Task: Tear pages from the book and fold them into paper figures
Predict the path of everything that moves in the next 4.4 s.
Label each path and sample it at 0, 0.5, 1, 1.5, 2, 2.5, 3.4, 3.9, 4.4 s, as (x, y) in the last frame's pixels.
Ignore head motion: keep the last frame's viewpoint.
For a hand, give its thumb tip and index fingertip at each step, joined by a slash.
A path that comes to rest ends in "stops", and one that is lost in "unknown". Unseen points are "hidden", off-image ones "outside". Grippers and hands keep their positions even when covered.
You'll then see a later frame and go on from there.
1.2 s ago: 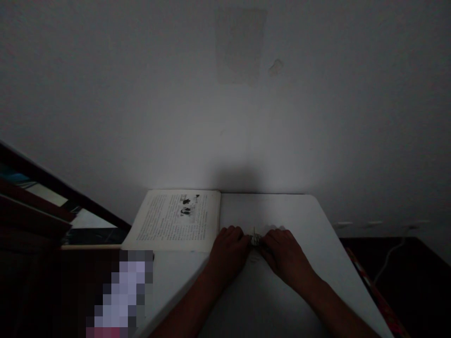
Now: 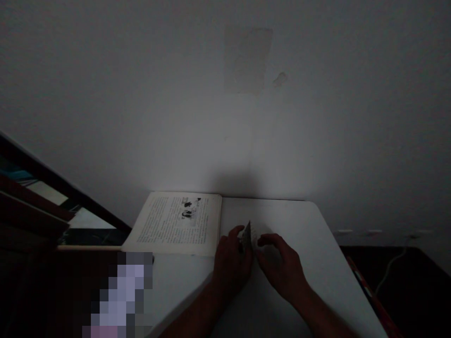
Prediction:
folded printed paper boat: (246, 238) (249, 241) (254, 250) (253, 251) (252, 251) (254, 250) (255, 261) (256, 255) (256, 244)
left hand: (247, 247)/(246, 230) (251, 253)/(248, 229) (246, 256)/(251, 250) (245, 248)/(242, 253) (245, 261)/(246, 257) (249, 258)/(247, 239) (251, 243)/(251, 253) (247, 239)/(246, 250) (236, 235)/(234, 240)
right hand: (259, 252)/(260, 241) (260, 257)/(253, 247) (264, 257)/(257, 251) (260, 249)/(258, 249) (264, 256)/(257, 250) (266, 255)/(259, 239) (259, 246)/(261, 256) (263, 241)/(266, 252) (275, 235)/(272, 238)

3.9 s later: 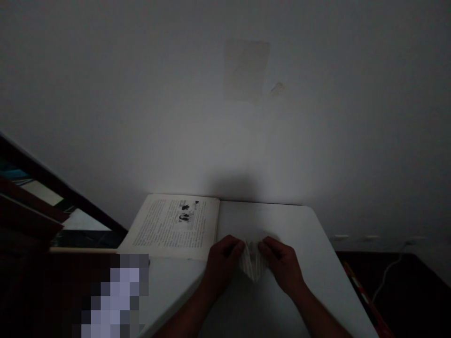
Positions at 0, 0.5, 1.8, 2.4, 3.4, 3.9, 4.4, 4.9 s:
folded printed paper boat: (252, 260) (252, 248) (249, 246) (251, 248) (258, 243) (254, 255) (255, 260) (252, 265)
left hand: (243, 243)/(242, 255) (233, 239)/(231, 244) (225, 241)/(224, 245) (233, 247)/(238, 249) (257, 258)/(256, 264) (253, 255)/(246, 267) (251, 253)/(250, 265) (248, 250)/(247, 263)
right hand: (260, 246)/(263, 257) (271, 239)/(269, 243) (270, 241)/(275, 250) (270, 249)/(263, 245) (258, 255)/(259, 263) (258, 257)/(255, 258) (258, 260)/(256, 262) (257, 263)/(255, 266)

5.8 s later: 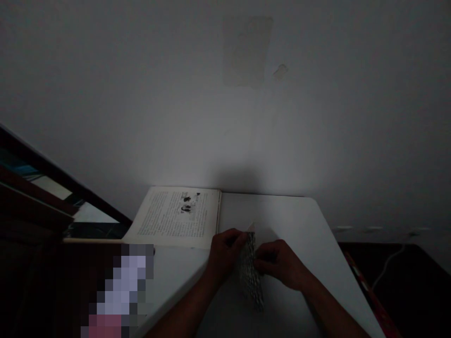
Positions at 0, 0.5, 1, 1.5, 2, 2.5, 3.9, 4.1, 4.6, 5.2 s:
folded printed paper boat: (250, 263) (256, 254) (257, 247) (259, 245) (261, 241) (263, 240) (262, 239) (265, 238) (264, 237) (257, 234)
left hand: (247, 235)/(247, 245) (250, 239)/(251, 247) (250, 238)/(249, 252) (252, 240)/(248, 256) (257, 248)/(246, 261) (257, 250)/(245, 264) (269, 271)/(271, 269) (270, 273)/(272, 270) (261, 255)/(264, 248) (257, 245)/(254, 229)
right hand: (256, 265)/(257, 269) (259, 253)/(260, 257) (261, 246)/(261, 247) (263, 242)/(264, 245) (266, 239)/(267, 244) (267, 237)/(268, 243) (268, 239)/(266, 240) (269, 237)/(269, 238) (268, 237)/(269, 240) (258, 246)/(257, 238)

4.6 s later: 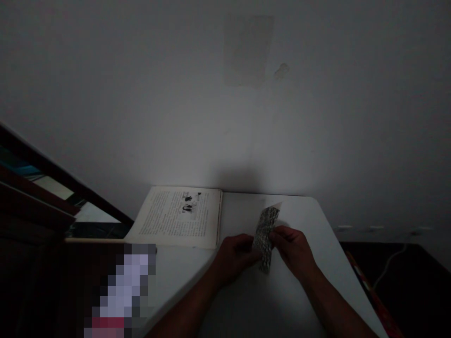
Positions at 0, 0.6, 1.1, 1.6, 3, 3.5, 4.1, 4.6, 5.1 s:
folded printed paper boat: (265, 237) (258, 233) (250, 242) (254, 245) (262, 248) (258, 244) (255, 245) (253, 245) (250, 236)
left hand: (262, 254)/(265, 247) (258, 245)/(255, 229) (245, 237)/(255, 226) (253, 242)/(255, 231) (249, 236)/(252, 219) (245, 234)/(246, 217) (246, 236)/(247, 220) (248, 239)/(248, 223) (250, 246)/(244, 218)
right hand: (269, 236)/(270, 239) (259, 245)/(258, 237) (257, 251)/(258, 238) (260, 244)/(258, 239) (257, 247)/(254, 236) (257, 243)/(257, 240) (259, 249)/(253, 240) (256, 246)/(250, 247) (260, 247)/(257, 236)

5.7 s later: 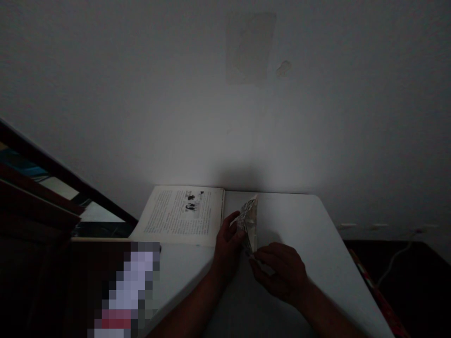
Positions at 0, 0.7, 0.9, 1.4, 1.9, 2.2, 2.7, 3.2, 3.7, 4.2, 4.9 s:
folded printed paper boat: (249, 223) (254, 214) (249, 209) (233, 205) stops
left hand: (245, 231)/(240, 213) (245, 233)/(239, 222) (240, 232)/(235, 221) (231, 231)/(229, 224) (225, 230)/(223, 223) (212, 222)/(214, 215) (216, 228)/(208, 222) (218, 228)/(209, 225) (219, 229)/(209, 221) (219, 228)/(214, 229) (214, 224)/(214, 226)
right hand: (256, 261)/(254, 260) (262, 246)/(258, 244) (255, 239)/(253, 237) (235, 230)/(234, 230) (234, 231)/(233, 229) (235, 231)/(234, 232) (237, 238)/(239, 232) (246, 244)/(246, 246) (248, 239)/(249, 246) (251, 240)/(252, 248) (253, 240)/(256, 249)

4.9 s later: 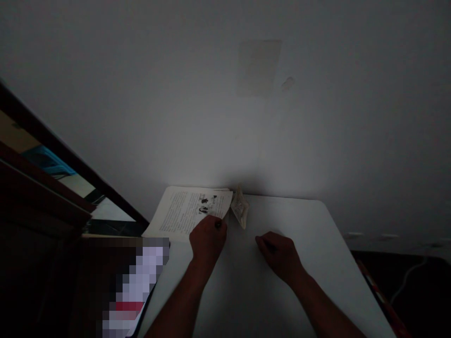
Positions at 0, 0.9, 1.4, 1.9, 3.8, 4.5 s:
folded printed paper boat: (240, 207) (241, 209) (239, 207) (230, 195) stops
book page with cartoon illustration: (192, 214) (190, 213) (192, 212) (192, 213) (260, 233) (257, 249)
left hand: (221, 222)/(221, 225) (223, 218)/(222, 221) (222, 216)/(218, 219) (218, 215)/(211, 217) (219, 218)/(224, 215) (240, 227)/(245, 227)
right hand: (258, 239)/(260, 248) (255, 240)/(252, 229) (252, 243)/(247, 225) (252, 254)/(246, 250) (302, 237)/(298, 227) (244, 289)/(251, 253)

